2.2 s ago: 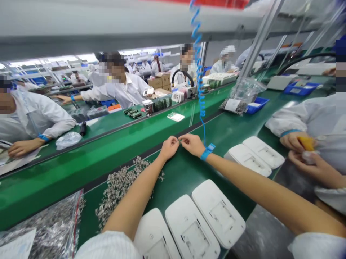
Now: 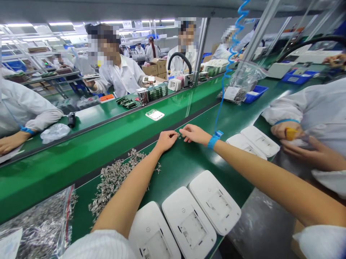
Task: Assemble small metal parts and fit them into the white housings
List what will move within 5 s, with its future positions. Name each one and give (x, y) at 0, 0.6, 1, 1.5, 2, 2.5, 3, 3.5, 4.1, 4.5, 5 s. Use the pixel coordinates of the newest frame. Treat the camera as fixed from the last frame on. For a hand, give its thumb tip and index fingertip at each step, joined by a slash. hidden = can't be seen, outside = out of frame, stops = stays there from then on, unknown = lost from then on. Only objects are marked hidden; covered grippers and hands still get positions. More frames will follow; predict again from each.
right hand: (180, 132)/(183, 133) (178, 136)/(183, 135) (180, 134)/(179, 133) (180, 140)/(178, 137) (180, 135)/(181, 134) (179, 137)/(182, 140) (181, 139)/(179, 140) (181, 133)/(184, 138) (184, 138)/(180, 134) (184, 132)/(185, 134) (182, 137)/(185, 138)

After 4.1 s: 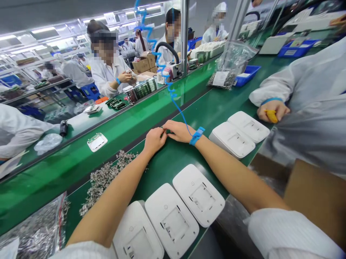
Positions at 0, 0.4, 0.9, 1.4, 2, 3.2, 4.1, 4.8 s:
white plastic housing stack: (171, 219) (171, 219) (171, 219) (171, 219) (171, 219) (171, 219) (174, 219) outside
white plastic housing stack: (136, 233) (136, 233) (136, 233) (136, 233) (136, 233) (136, 233) (136, 233) outside
left hand: (165, 132)/(165, 135) (165, 131)/(165, 133) (165, 131)/(166, 135) (166, 133)/(166, 137) (167, 132)/(167, 137) (165, 131)/(166, 134) (212, 258)/(182, 220) outside
right hand: (168, 134)/(164, 131) (168, 129)/(168, 130) (167, 133)/(169, 134) (169, 133)/(168, 134) (167, 129)/(171, 133) (167, 127)/(169, 128) unknown

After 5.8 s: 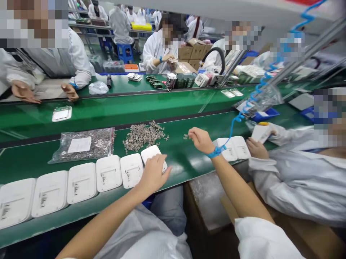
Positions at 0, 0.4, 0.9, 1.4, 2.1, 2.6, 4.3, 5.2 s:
small metal parts: hidden (192, 135) (182, 121) (188, 120) (188, 123) (186, 119) (184, 144) (186, 150)
left hand: (172, 166)/(170, 157) (192, 139)/(189, 136) (182, 122)/(183, 120) (187, 120)/(187, 120) (187, 122)/(187, 123) (186, 119)/(186, 119) (184, 150)/(184, 144) (184, 151)/(187, 151)
right hand: (192, 132)/(191, 136) (190, 133)/(189, 138) (184, 118)/(183, 122) (189, 121)/(187, 122) (190, 122)/(189, 125) (187, 116)/(187, 120) (186, 146)/(186, 144) unknown

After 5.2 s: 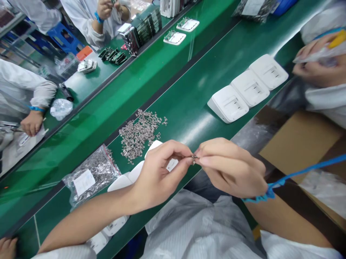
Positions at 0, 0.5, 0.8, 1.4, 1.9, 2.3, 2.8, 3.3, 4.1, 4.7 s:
small metal parts: (194, 157) (192, 151) (192, 139) (199, 135) (189, 120) (187, 119) (195, 115) (199, 110) (191, 107) (192, 106)
left hand: (191, 159)/(196, 159) (192, 154)/(192, 152) (187, 150)/(198, 147) (195, 136)/(196, 139) (184, 124)/(187, 127) (188, 123)/(187, 122) (192, 121)/(196, 122) (196, 112)/(197, 113) (189, 109)/(187, 115) (194, 110)/(186, 115)

